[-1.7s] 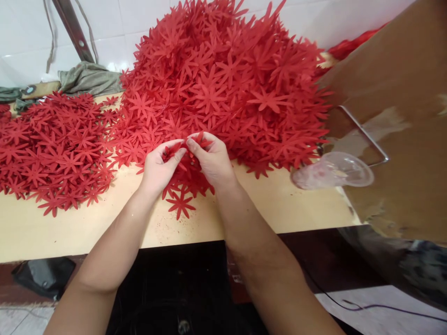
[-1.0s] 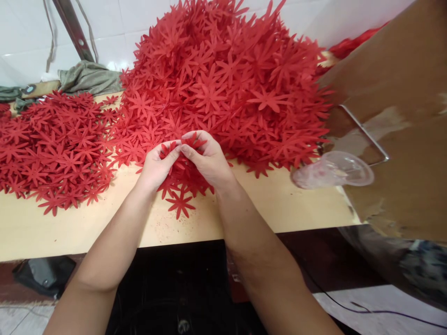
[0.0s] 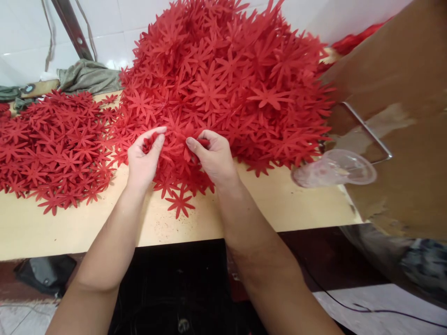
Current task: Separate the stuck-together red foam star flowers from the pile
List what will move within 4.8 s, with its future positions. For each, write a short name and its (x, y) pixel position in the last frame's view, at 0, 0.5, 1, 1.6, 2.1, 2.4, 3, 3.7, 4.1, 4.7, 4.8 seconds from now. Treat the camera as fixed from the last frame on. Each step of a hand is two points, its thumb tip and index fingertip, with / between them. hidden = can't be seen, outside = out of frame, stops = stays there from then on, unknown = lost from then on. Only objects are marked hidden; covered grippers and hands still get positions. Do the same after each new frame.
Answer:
stack of red foam star flowers: (177, 140) (176, 140) (175, 139) (174, 140) (179, 138) (167, 143) (202, 136) (173, 140) (180, 140) stops
left hand: (170, 135)/(165, 129) (174, 139)/(167, 141) (163, 131)/(157, 138) (166, 132)/(158, 140) (175, 135)/(167, 143) (160, 130)/(153, 139) (151, 130)/(145, 118) (160, 134)/(153, 131) (175, 140)/(173, 135) (175, 140)/(168, 143) (169, 139)/(163, 136)
right hand: (185, 138)/(195, 149) (179, 146)/(183, 144) (185, 138)/(190, 144) (194, 132)/(195, 142) (180, 142)/(184, 145) (199, 128)/(204, 136) (187, 136)/(198, 138) (185, 145)/(182, 135) (185, 140)/(189, 137) (193, 132)/(197, 145) (191, 132)/(196, 145)

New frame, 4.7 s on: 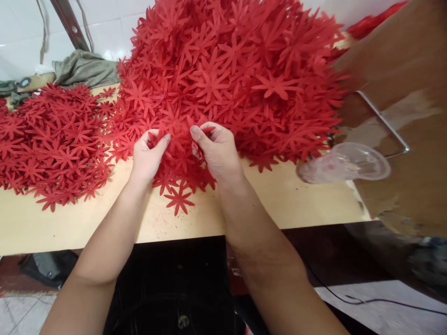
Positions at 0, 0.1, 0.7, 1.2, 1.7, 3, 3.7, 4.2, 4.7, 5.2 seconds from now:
left hand: (173, 135)/(166, 138) (167, 134)/(161, 130) (166, 128)/(161, 134) (176, 134)/(171, 128) (175, 136)/(167, 138) (160, 125)/(154, 133) (179, 132)/(169, 137) (161, 125)/(156, 126) (157, 124)/(152, 121) (194, 143)/(186, 144)
right hand: (190, 125)/(195, 139) (189, 125)/(195, 139) (174, 146)/(180, 143) (178, 138)/(185, 142) (178, 142)/(183, 142) (207, 121)/(216, 132) (181, 137)/(185, 141) (202, 123)/(202, 127) (192, 130)/(191, 124) (183, 145)/(177, 123)

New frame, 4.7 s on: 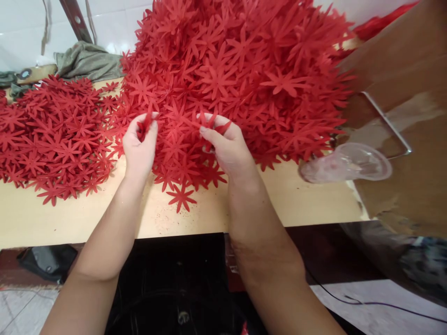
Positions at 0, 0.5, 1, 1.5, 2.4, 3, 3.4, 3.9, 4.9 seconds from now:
stack of red foam star flowers: (179, 123) (188, 135) (182, 130) (190, 135) (171, 130) (186, 131) (184, 130) (185, 131) (176, 130)
left hand: (162, 118)/(157, 115) (200, 138)/(191, 139) (175, 126)/(162, 109) (198, 142)/(193, 135) (167, 126)/(156, 111) (191, 134)/(183, 137) (186, 132)/(178, 134) (180, 127)/(175, 134) (177, 126)/(168, 135)
right hand: (198, 125)/(196, 119) (189, 140)/(183, 118) (191, 141)/(191, 108) (196, 124)/(185, 117) (183, 146)/(180, 120) (190, 130)/(185, 126) (192, 134)/(191, 134) (194, 125)/(197, 139) unknown

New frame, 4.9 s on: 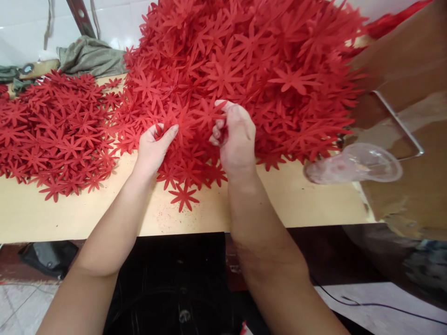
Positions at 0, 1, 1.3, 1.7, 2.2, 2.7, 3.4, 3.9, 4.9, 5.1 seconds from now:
stack of red foam star flowers: (180, 128) (189, 128) (175, 128) (182, 129) (192, 130) (186, 133) (186, 136) (189, 130) (199, 130) (201, 125)
left hand: (181, 123)/(171, 132) (192, 126)/(186, 124) (171, 118)/(177, 122) (189, 127)/(184, 139) (196, 132)/(192, 133) (190, 128)/(181, 142) (193, 129)/(185, 144) (189, 124)/(184, 144) (196, 134)/(196, 138) (196, 129)/(196, 134)

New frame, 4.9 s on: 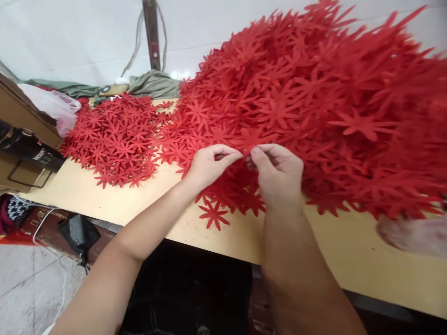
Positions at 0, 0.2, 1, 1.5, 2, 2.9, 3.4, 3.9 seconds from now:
stack of red foam star flowers: (246, 152) (249, 148) (263, 145) hidden hidden hidden hidden hidden
stack of red foam star flowers: hidden hidden hidden hidden (131, 120) (204, 152) (210, 167) (231, 180)
left hand: (242, 155)/(241, 158) (242, 150)/(241, 155) (253, 145)/(246, 151) (152, 134)/(146, 119) (137, 121)/(134, 115) (198, 147)/(218, 126) (203, 142)/(245, 121) (196, 143)/(258, 135)
right hand: (249, 152)/(247, 154) (257, 151)/(254, 152) (275, 148)/(273, 146) (278, 161)/(273, 138) (278, 147)/(272, 138) unknown

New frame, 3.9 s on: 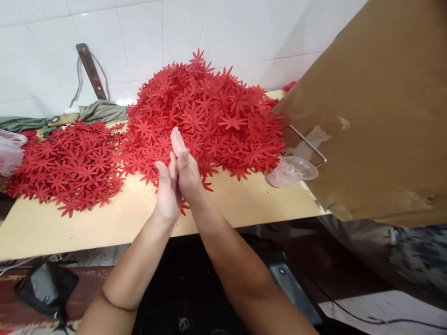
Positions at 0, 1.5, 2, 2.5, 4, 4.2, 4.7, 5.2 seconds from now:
stack of red foam star flowers: (175, 174) (192, 170) (174, 162) hidden (172, 166) (165, 167) (166, 165) (170, 169)
left hand: (146, 155)/(182, 142) (182, 159)/(186, 146) unknown
right hand: (172, 169)/(162, 135) (203, 141)/(185, 129) (176, 148)/(161, 128) (158, 156)/(149, 141) (165, 147)/(170, 167) (204, 138)/(197, 154) (278, 168)/(294, 169) (283, 160)/(295, 157)

